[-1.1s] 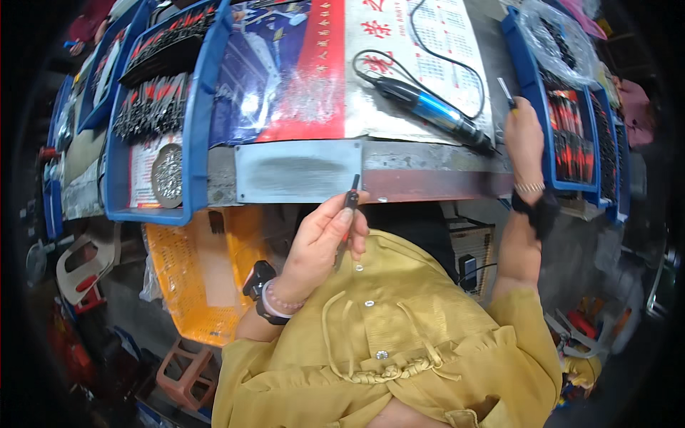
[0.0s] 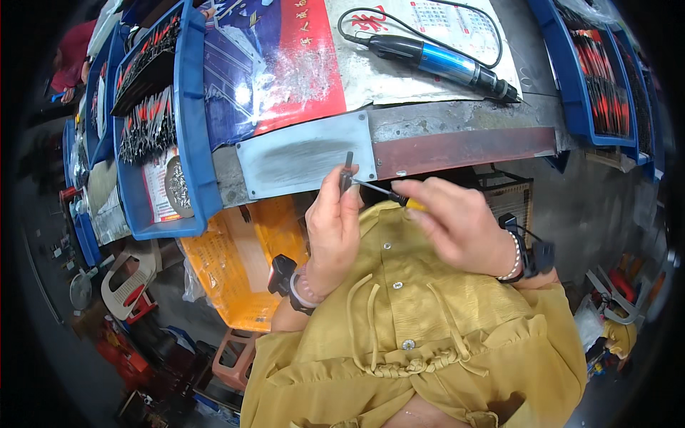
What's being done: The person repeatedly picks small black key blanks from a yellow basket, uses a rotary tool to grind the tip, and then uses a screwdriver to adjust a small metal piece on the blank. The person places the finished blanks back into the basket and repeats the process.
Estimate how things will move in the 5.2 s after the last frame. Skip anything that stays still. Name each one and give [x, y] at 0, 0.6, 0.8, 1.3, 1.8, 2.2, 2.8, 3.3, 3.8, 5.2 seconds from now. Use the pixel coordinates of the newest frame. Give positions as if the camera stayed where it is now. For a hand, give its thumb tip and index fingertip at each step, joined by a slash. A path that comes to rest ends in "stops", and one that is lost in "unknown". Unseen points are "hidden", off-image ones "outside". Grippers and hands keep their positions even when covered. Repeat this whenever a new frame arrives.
black and red metal tool (drawing compass): [346, 180] [342, 178] [339, 178] [338, 175] [338, 180] [340, 185] [337, 195] [340, 182] [386, 188] [332, 241]
small yellow-handled screwdriver: [400, 199] [368, 184] [365, 186] [381, 188] [378, 190] [379, 194] [362, 199] [373, 193] [541, 53] [535, 65]
left hand: [352, 190]/[350, 168] [349, 186]/[339, 166] [345, 184]/[338, 167] [347, 180]/[338, 162] [349, 187]/[358, 180] [347, 190]/[349, 183] [348, 201]/[342, 183] [348, 188]/[341, 174] [387, 206]/[392, 192] [329, 247]/[348, 242]
right hand: [417, 213]/[401, 184] [403, 214]/[387, 188] [396, 215]/[381, 189] [386, 198]/[377, 181] [411, 217]/[396, 193] [413, 211]/[397, 185] [401, 227]/[378, 202] [384, 199]/[371, 196] [545, 75]/[543, 50] [322, 230]/[322, 234]

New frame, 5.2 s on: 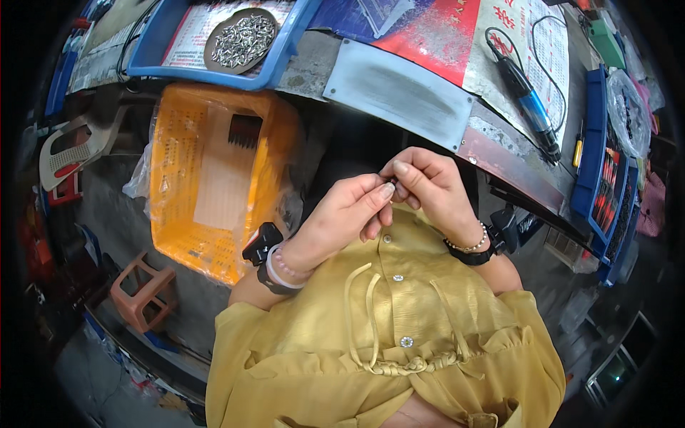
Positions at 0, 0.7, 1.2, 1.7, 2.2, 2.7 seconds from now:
black and red metal tool (drawing compass): [392, 185] [337, 172] [330, 160] [361, 176] [377, 173] [392, 180]
left hand: [386, 189]/[400, 195] [325, 146]/[346, 137] [300, 152]/[327, 130] [358, 192]/[357, 170] [372, 196]/[372, 167] [393, 198]/[390, 154]
right hand: [397, 167]/[387, 173] [380, 171]/[377, 174] [358, 188]/[360, 191] [371, 179]/[369, 171] [376, 178]/[387, 177] [394, 181]/[399, 175]

